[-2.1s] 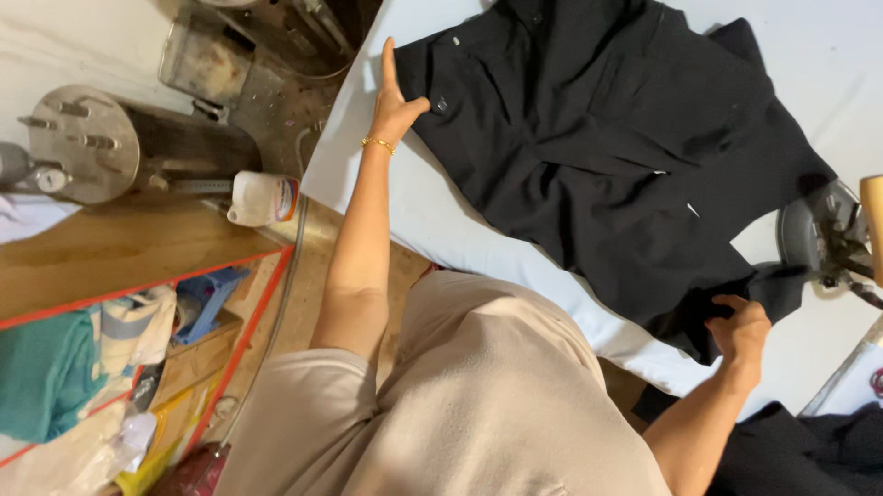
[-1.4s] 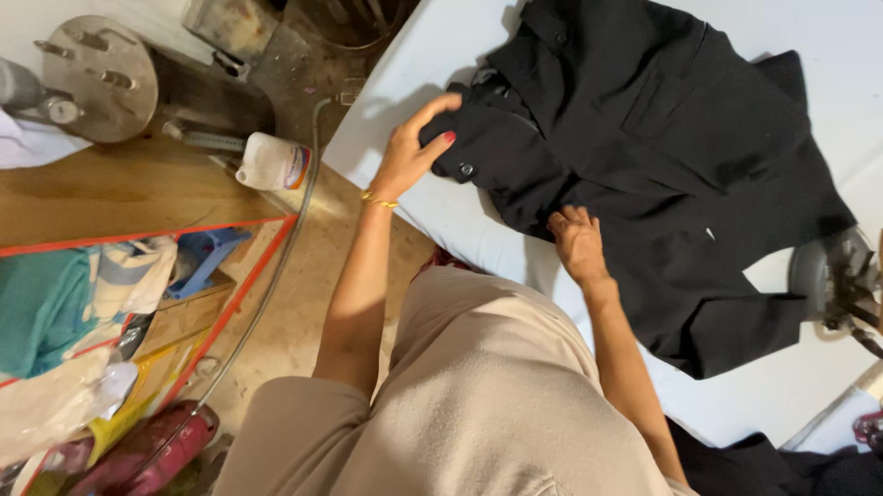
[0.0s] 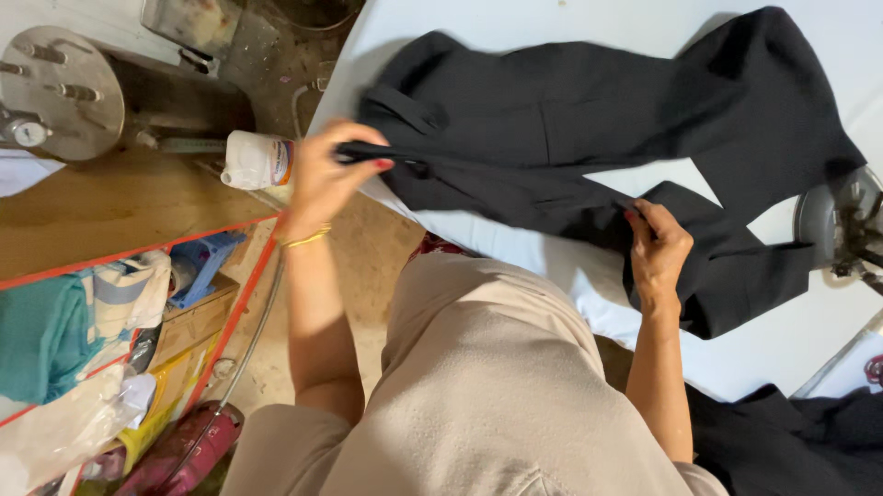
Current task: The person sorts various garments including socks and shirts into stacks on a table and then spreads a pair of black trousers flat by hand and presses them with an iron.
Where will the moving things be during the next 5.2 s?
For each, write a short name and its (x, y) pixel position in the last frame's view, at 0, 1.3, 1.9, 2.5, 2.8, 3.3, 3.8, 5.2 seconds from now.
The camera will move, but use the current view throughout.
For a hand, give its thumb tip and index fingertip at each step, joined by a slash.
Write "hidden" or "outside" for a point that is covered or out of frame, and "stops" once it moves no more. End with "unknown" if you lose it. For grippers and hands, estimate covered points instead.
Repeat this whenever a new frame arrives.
black trousers: (621, 152) (559, 65) (614, 141) (618, 156) (617, 166) (643, 166) (564, 112) (531, 172)
left hand: (386, 168)/(375, 149) (240, 66)/(184, 38) (411, 131)/(398, 109) (410, 110)/(406, 96) (372, 152)/(372, 146) (508, 154)/(512, 154) (396, 70)/(437, 46) (244, 70)/(258, 60)
right hand: (630, 214)/(634, 202) (855, 267)/(865, 252) (710, 264)/(706, 253) (534, 215)/(534, 195) (546, 218)/(536, 211) (561, 225)/(556, 184) (669, 223)/(693, 198) (728, 260)/(725, 272)

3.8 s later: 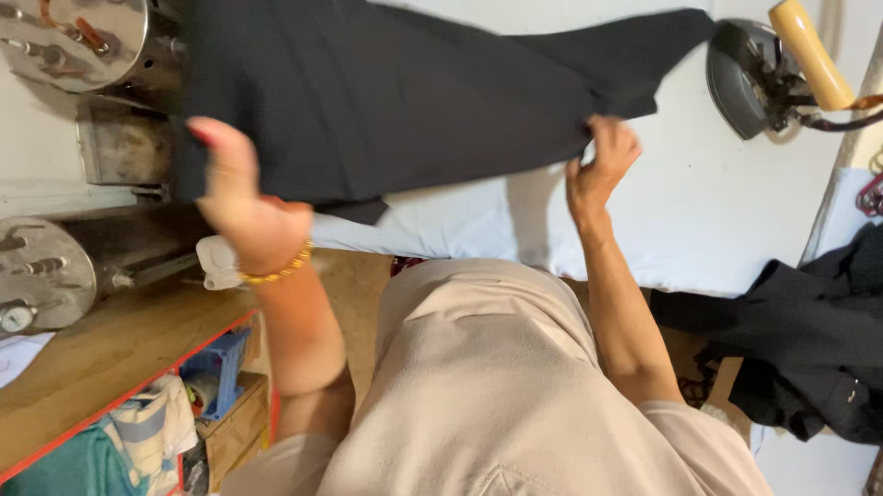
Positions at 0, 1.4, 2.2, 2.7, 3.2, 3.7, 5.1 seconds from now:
black trousers: (414, 103) (422, 167) (536, 90) (492, 155) (494, 157) (492, 156) (498, 153)
left hand: (219, 138)/(252, 102) (132, 192)/(151, 177) (175, 67)/(185, 57) (256, 138)/(260, 137) (247, 152)/(267, 138) (239, 163)/(259, 144) (543, 186)/(560, 148)
right hand: (583, 155)/(589, 123) (671, 162)/(675, 174) outside (717, 241)/(759, 235) (717, 244)/(750, 238) (736, 224)/(758, 223) (749, 236)/(780, 241)

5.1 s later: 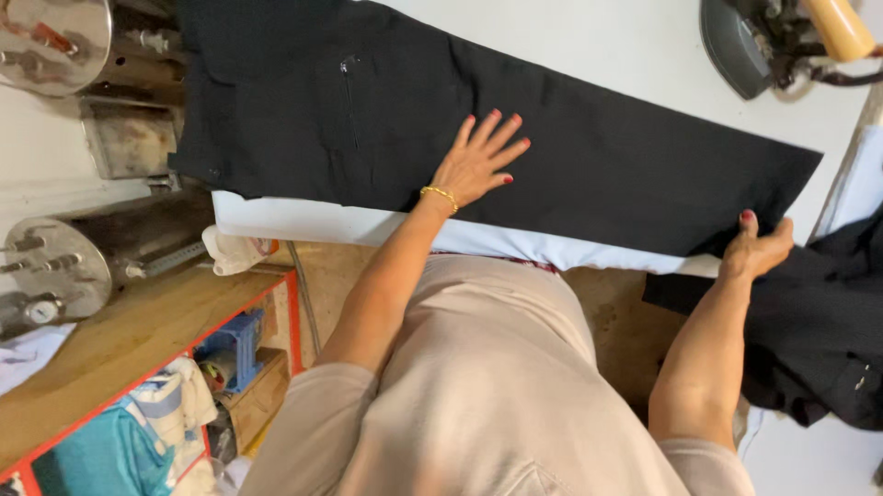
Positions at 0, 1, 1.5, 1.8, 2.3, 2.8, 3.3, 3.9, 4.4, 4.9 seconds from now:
black trousers: (462, 138) (440, 137) (436, 141) (453, 140) (438, 146) (453, 140) (473, 139) (430, 145) stops
steam iron with wooden handle: (762, 39) (762, 39) (762, 39) (762, 39) (762, 39) (762, 39) (762, 39) (762, 39) (757, 22) (694, 129)
left hand: (512, 170)/(525, 129) (517, 148)/(529, 105) (564, 89)/(570, 86) (550, 80)/(549, 72) (490, 74)/(476, 63) (561, 96)/(563, 44) (640, 178)/(658, 132) (559, 113)/(568, 69) (592, 152)/(602, 109) (388, 171)/(343, 211)
right hand: (752, 210)/(786, 215) (723, 175)/(766, 149) (785, 177)/(810, 175) (779, 161)/(802, 156) (757, 182)/(798, 166) (761, 200)/(790, 188) (756, 233)/(794, 194) (718, 167)/(764, 136) (779, 7)/outside (733, 145)/(738, 94)

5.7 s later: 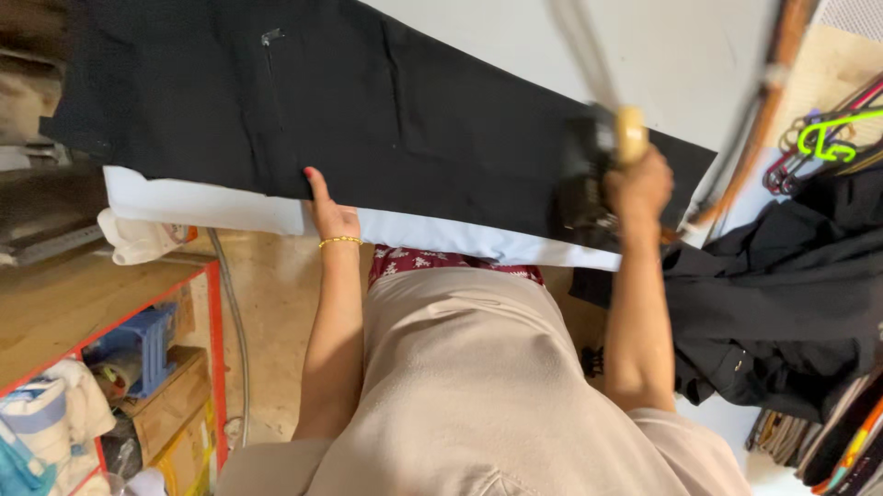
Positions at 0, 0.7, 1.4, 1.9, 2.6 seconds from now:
steam iron with wooden handle: (600, 176) (513, 198) (680, 217) (558, 157) (679, 174)
left hand: (314, 176)/(306, 169) (356, 84)/(390, 78) (412, 114)/(392, 75) (401, 116)/(381, 83) (407, 110)/(381, 78)
right hand: (618, 176)/(637, 156) (530, 220)/(525, 186) (699, 234)/(715, 215) (563, 184)/(579, 150) (702, 185)/(722, 161)

